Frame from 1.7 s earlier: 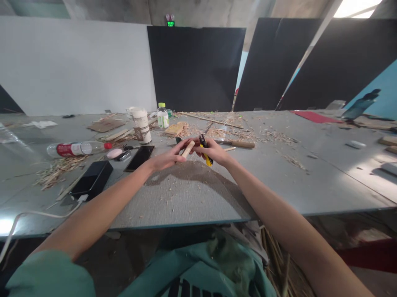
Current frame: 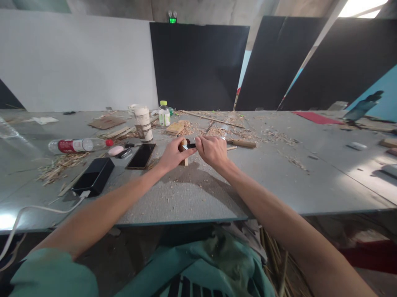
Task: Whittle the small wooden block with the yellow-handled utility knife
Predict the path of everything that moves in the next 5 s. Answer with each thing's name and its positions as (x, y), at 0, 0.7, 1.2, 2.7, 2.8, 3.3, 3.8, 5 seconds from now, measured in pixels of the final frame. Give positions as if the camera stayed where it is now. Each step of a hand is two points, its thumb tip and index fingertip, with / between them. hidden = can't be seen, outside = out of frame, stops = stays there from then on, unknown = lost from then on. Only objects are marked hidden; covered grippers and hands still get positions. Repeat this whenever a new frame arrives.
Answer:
small wooden block with patterned face: (185, 153) (185, 153) (184, 153) (183, 155) (184, 155) (184, 155) (183, 154) (178, 149)
yellow and black utility knife: (194, 145) (193, 143) (195, 143) (193, 146) (192, 145) (195, 144) (192, 144) (206, 146)
left hand: (198, 148)/(184, 151) (196, 145)/(183, 150) (194, 146)/(183, 150) (196, 148)/(186, 151) (195, 147)/(185, 151) (197, 149)/(185, 150) (195, 147)/(184, 150) (175, 134)/(178, 145)
right hand: (197, 138)/(199, 148) (195, 137)/(199, 146) (196, 144)/(197, 147) (196, 138)/(198, 147) (196, 137)/(199, 146) (198, 136)/(202, 147) (196, 138)/(199, 147) (209, 141)/(209, 151)

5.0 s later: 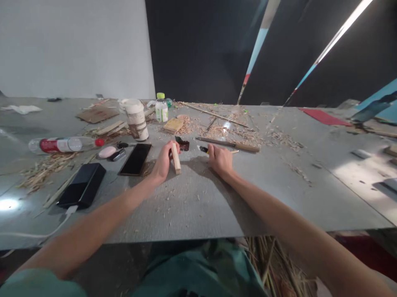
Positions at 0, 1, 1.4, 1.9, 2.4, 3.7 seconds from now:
small wooden block with patterned face: (176, 158) (178, 153) (182, 155) (191, 163) stops
yellow and black utility knife: (206, 150) (206, 158) stops
left hand: (172, 142)/(176, 153) (175, 147)/(176, 147) (179, 152)/(173, 149) (187, 158)/(183, 152) (167, 154)/(164, 148) (191, 163)/(196, 149)
right hand: (209, 146)/(209, 156) (202, 160)/(203, 159) (200, 160)/(202, 159) (201, 162)/(200, 153) (202, 163)/(200, 158) (199, 160)/(197, 155)

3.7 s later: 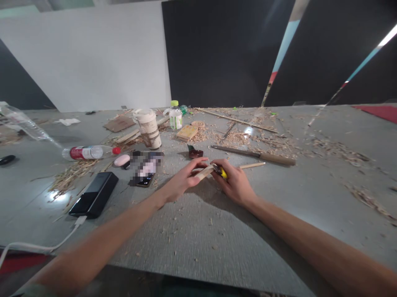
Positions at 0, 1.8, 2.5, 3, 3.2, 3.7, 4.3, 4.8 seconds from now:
small wooden block with patterned face: (202, 174) (200, 186) (199, 178) (190, 182) stops
yellow and black utility knife: (221, 172) (222, 189) (221, 178) (208, 179) (206, 180) (206, 182) (206, 185) (205, 181)
left hand: (202, 178)/(209, 160) (160, 164)/(161, 151) (205, 187)/(213, 170) (209, 186)/(197, 177) (209, 186)/(197, 178) (210, 186)/(195, 182) (211, 190)/(195, 181) (213, 188)/(192, 179)
right hand: (213, 173)/(211, 167) (211, 189)/(206, 184) (216, 177)/(210, 169) (210, 183)/(202, 175) (208, 185)/(201, 174) (208, 188)/(201, 178) (209, 190)/(202, 181) (209, 185)/(204, 175)

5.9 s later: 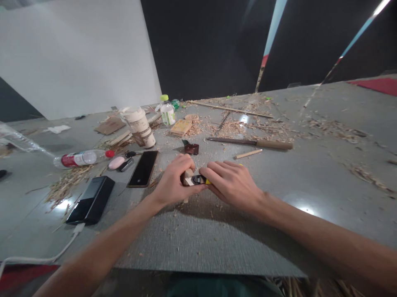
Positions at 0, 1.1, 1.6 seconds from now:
small wooden block with patterned face: (187, 181) (190, 181) (190, 173)
yellow and black utility knife: (202, 180) (203, 176) (214, 163)
left hand: (209, 183)/(190, 177) (211, 179)/(190, 178) (209, 186)/(197, 184)
right hand: (203, 179)/(207, 180) (211, 173)/(206, 171) (212, 166)/(215, 164)

